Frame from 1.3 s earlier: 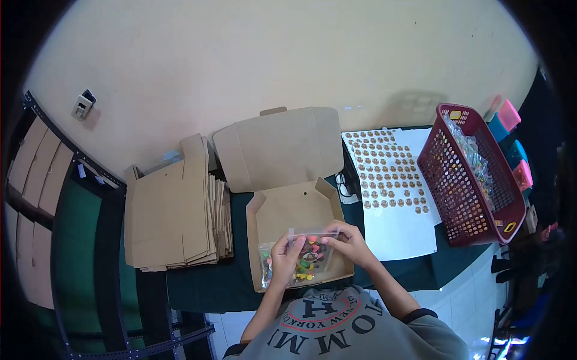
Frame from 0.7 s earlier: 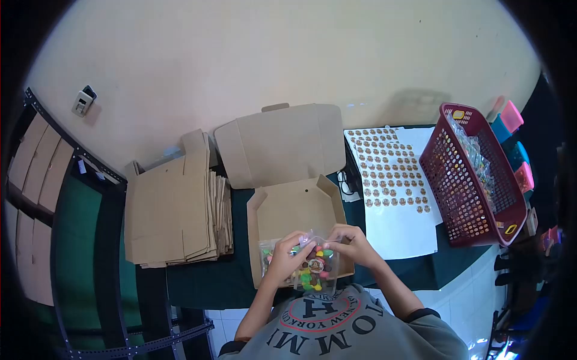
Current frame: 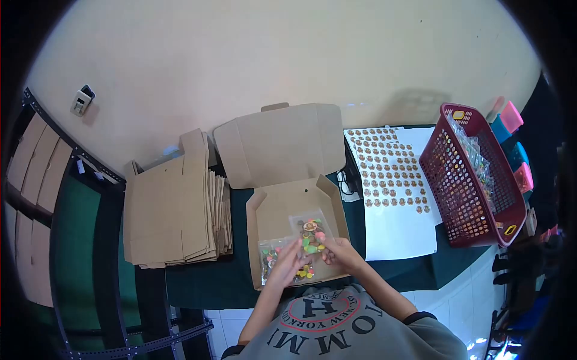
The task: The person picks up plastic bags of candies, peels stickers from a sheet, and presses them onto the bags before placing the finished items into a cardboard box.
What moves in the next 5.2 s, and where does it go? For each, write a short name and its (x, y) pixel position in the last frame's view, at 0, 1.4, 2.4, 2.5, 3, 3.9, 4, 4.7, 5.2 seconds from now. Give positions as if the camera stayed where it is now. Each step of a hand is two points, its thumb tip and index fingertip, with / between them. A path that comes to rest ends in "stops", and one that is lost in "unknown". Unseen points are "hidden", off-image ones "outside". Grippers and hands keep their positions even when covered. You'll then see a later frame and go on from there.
clear bag of colorful candies: (310, 231) (312, 255) stops
clear bag of colorful candies: hidden hidden hidden hidden hidden (508, 180) (488, 180) (486, 155) (505, 190)
left hand: (295, 240)/(303, 238) (301, 269)/(299, 255) (306, 271)/(303, 258) (309, 269)/(307, 258) (384, 242)/(385, 235) (440, 247)/(440, 242) (432, 251)/(432, 247) (434, 251)/(432, 247) (459, 218)/(457, 226)
right hand: (323, 238)/(321, 252) (316, 258)/(319, 256) (338, 260)/(339, 260) (350, 266)/(346, 251) (415, 243)/(414, 247) (514, 193)/(510, 188) (492, 185)/(490, 172) (495, 167)/(493, 167) (505, 215)/(500, 209)

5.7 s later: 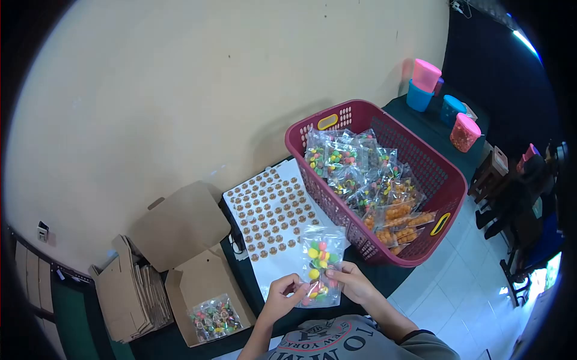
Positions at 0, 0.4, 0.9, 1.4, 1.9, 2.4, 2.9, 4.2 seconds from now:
clear bag of colorful candies: (321, 265) (286, 271) (259, 267) (261, 279) (263, 278) (265, 282) (265, 282) (214, 300)
round brown sticker: (314, 244) (314, 244) (314, 244) (314, 242) (314, 243) (314, 244) (296, 249) (209, 307)
left hand: (307, 287)/(304, 289) (280, 269)/(282, 267) (263, 275)/(264, 274) (268, 286)/(268, 282) (269, 288)/(269, 283) (272, 291)/(271, 286) (268, 289)/(264, 280) (214, 309)/(215, 301)
right hand: (329, 272)/(323, 270) (295, 289)/(289, 285) (302, 250)/(302, 252) (314, 244)/(315, 241) (314, 242)/(318, 241) (315, 244)/(316, 242) (301, 248)/(302, 249) (214, 309)/(217, 300)

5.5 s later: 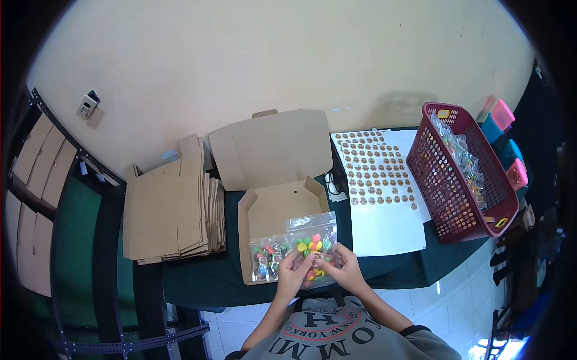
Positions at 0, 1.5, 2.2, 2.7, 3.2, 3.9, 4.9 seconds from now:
clear bag of colorful candies: (314, 249) (307, 216) (321, 221) (317, 226) (325, 232) (310, 230) (311, 226)
round brown sticker: (316, 256) (308, 225) (323, 230) (316, 235) hidden hidden hidden
left hand: (311, 258)/(311, 251) (303, 220)/(305, 221) (317, 234)/(316, 224) (296, 210)/(299, 208) (321, 230)/(320, 225) (304, 221)/(300, 220) (302, 225)/(301, 222)
right hand: (322, 258)/(321, 250) (315, 233)/(315, 222) (325, 226)/(326, 216) (320, 243)/(320, 222) (331, 234)/(333, 223) (324, 235)/(330, 230) (321, 232)/(321, 218)

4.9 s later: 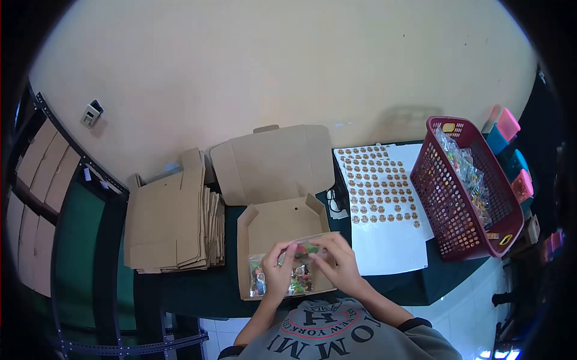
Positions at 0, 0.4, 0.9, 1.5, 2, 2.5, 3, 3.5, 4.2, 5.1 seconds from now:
clear bag of colorful candies: (305, 250) (308, 254) (286, 259) (306, 234) (307, 246) (312, 272) (310, 270) (311, 270) (320, 274) hidden
left hand: (297, 248)/(295, 245) (300, 250)/(299, 249) (271, 240)/(271, 243) (305, 254)/(300, 235) (297, 257)/(296, 247) (308, 275)/(305, 269) (292, 285)/(293, 264) (303, 286)/(290, 261) (299, 289)/(292, 277) (308, 267)/(305, 263)
right hand: (314, 257)/(315, 244) (312, 252)/(320, 241) (304, 262)/(311, 258) (325, 241)/(325, 241) (323, 253)/(322, 249) (332, 261)/(336, 251) (310, 276)/(308, 258) (313, 282)/(309, 263) (315, 288)/(318, 279) (457, 245)/(456, 243)

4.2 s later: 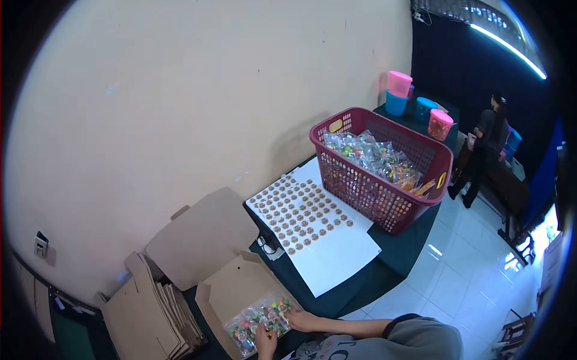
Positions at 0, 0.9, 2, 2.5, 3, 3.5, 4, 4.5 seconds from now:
clear bag of colorful candies: hidden hidden hidden (393, 171) (393, 143) (398, 216) (370, 265) (324, 270)
left hand: (276, 331)/(264, 325) (271, 310)/(268, 308) (418, 197)/(417, 192) (417, 197)/(415, 192) (418, 197)/(415, 192) (372, 231)/(383, 223) (362, 260)/(368, 263) (329, 276)/(326, 274)
right hand: (288, 324)/(286, 316) (384, 223)/(381, 222) (392, 160)/(390, 155) (393, 169)/(388, 163) (391, 143)/(396, 140) (417, 207)/(410, 183) (389, 261)/(386, 269) (351, 248)/(347, 256)

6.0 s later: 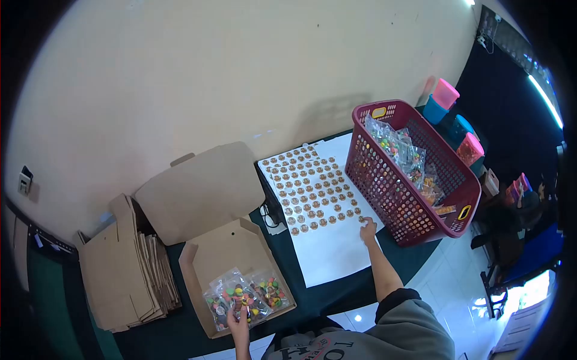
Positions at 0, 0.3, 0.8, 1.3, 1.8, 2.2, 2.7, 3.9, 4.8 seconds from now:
clear bag of colorful candies: (239, 296) (258, 284) (297, 287) (295, 288) (282, 270) (287, 277) (279, 273) stops
round brown sticker: (362, 220) (362, 219) (363, 219) (342, 254) (316, 277) (304, 281) (286, 282) (281, 280) (281, 276)
left hand: (243, 308)/(240, 303) (260, 299)/(256, 293) (297, 300)/(294, 292) (292, 297)/(292, 283) (289, 280)/(285, 273) (284, 273)/(284, 267) (266, 273)/(268, 265) (273, 278)/(264, 265) (276, 277)/(267, 262)
right hand: (361, 229)/(364, 218) (362, 227)/(364, 218) (361, 224)/(360, 220) (345, 250)/(343, 248) (319, 273)/(318, 273) (310, 275)/(307, 277) (291, 275)/(290, 275) stops

